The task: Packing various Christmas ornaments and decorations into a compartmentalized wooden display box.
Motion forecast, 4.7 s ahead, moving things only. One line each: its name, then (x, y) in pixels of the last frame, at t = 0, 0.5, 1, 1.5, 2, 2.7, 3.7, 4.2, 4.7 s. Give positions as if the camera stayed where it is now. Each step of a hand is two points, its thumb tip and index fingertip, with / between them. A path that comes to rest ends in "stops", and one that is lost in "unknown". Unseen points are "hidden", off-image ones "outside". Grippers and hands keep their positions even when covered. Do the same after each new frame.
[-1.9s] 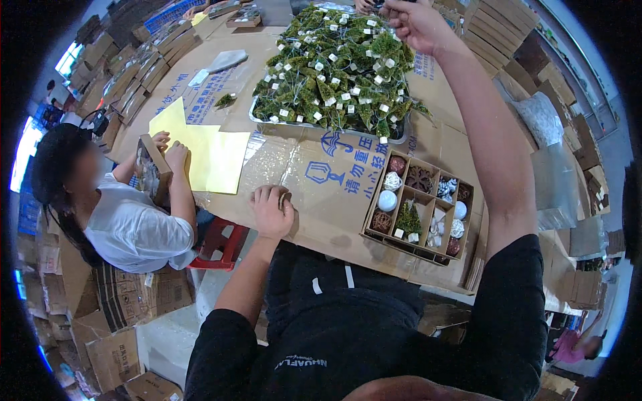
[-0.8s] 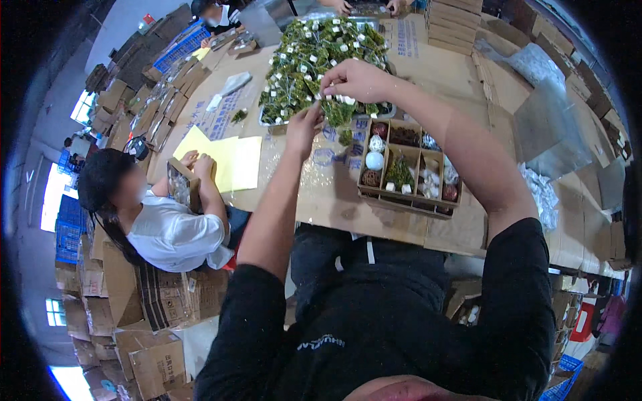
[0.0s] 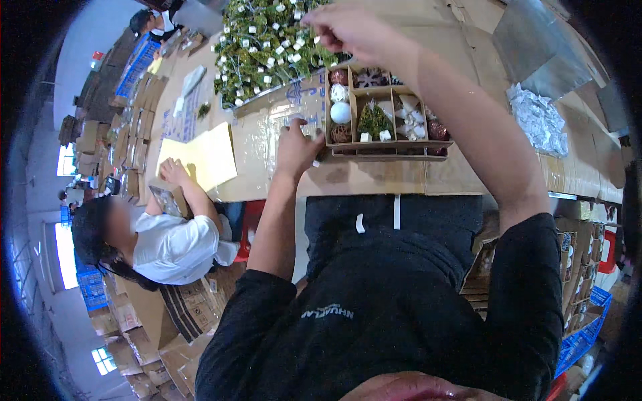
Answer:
miniature green tree ornament: (325, 54) (355, 51) (393, 67) (355, 76) (415, 111) (345, 97) (348, 88) (361, 101) (374, 114)
left hand: (323, 133)/(305, 124) (303, 132)/(306, 128) (267, 56)/(276, 55) (372, 60)/(378, 63) (434, 136)/(429, 86) (357, 89)/(372, 84) (357, 97)/(321, 59) (361, 119)/(349, 85) (356, 120)/(374, 102)
right hand: (305, 19)/(302, 26) (409, 4)/outside (456, 34)/(417, 20) (383, 64)/(381, 53) (461, 65)/(442, 78) (393, 96)/(391, 86) (348, 66)/(351, 66) (380, 85)/(384, 91) (383, 129)/(391, 120)

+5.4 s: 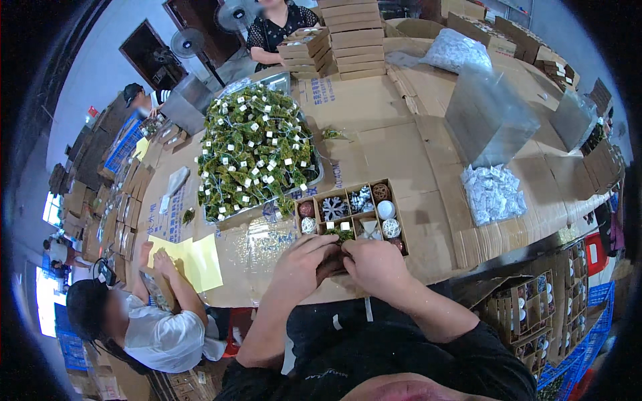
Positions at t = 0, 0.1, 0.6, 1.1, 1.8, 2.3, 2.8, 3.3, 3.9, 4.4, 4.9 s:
compartmented box of ornaments: (350, 223) (350, 223) (350, 223) (340, 230) (341, 232) (349, 228) (351, 226) (354, 223) (353, 229) stops
small white sachet: hidden hidden hidden hidden (510, 212) (405, 216) (353, 233) (350, 238) (352, 238) hidden hidden
left hand: (335, 266)/(336, 250) (335, 266)/(336, 249) (312, 265)/(312, 246) (291, 265)/(282, 254) (303, 271)/(299, 257) (307, 273)/(295, 253) (310, 269)/(299, 252) (309, 267)/(302, 252) (308, 271)/(303, 256) (309, 271)/(304, 258) (313, 274)/(301, 258)
right hand: (349, 262)/(352, 254) (350, 261)/(353, 258) (393, 248)/(401, 241) (499, 218)/(502, 208) (502, 210)/(506, 208) (418, 227)/(418, 225) (356, 249)/(365, 251) (363, 243)/(374, 240) (358, 235)/(364, 231) stops

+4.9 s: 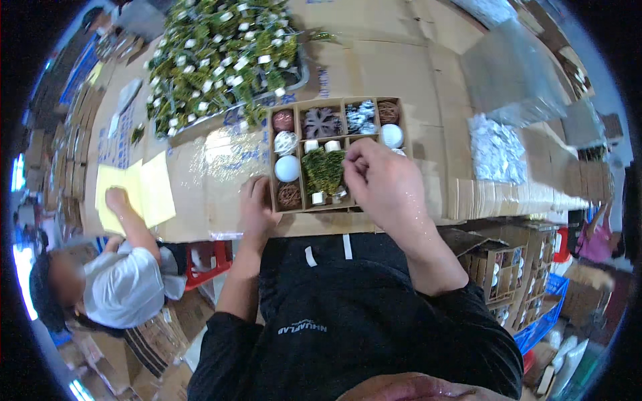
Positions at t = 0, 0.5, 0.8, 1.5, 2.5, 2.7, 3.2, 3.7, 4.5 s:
clear plastic lid: hidden (536, 75) (530, 69) (532, 70) (540, 69) (535, 68) (531, 66) (520, 71) (529, 89)
left hand: (281, 200)/(267, 179) (276, 199)/(264, 177) (275, 190)/(271, 179) (273, 189)/(273, 180) (275, 189)/(273, 181) (275, 190)/(273, 181) (276, 190)/(274, 181) (282, 186)/(278, 181) (286, 187)/(284, 178)
right hand: (353, 165)/(356, 157) (536, 82)/(552, 78) (529, 88)/(531, 89) (534, 80)/(537, 87) (525, 87)/(535, 90) (524, 92)/(536, 90) (527, 98)/(536, 91) (531, 98)/(536, 90) (562, 139)/(559, 131)

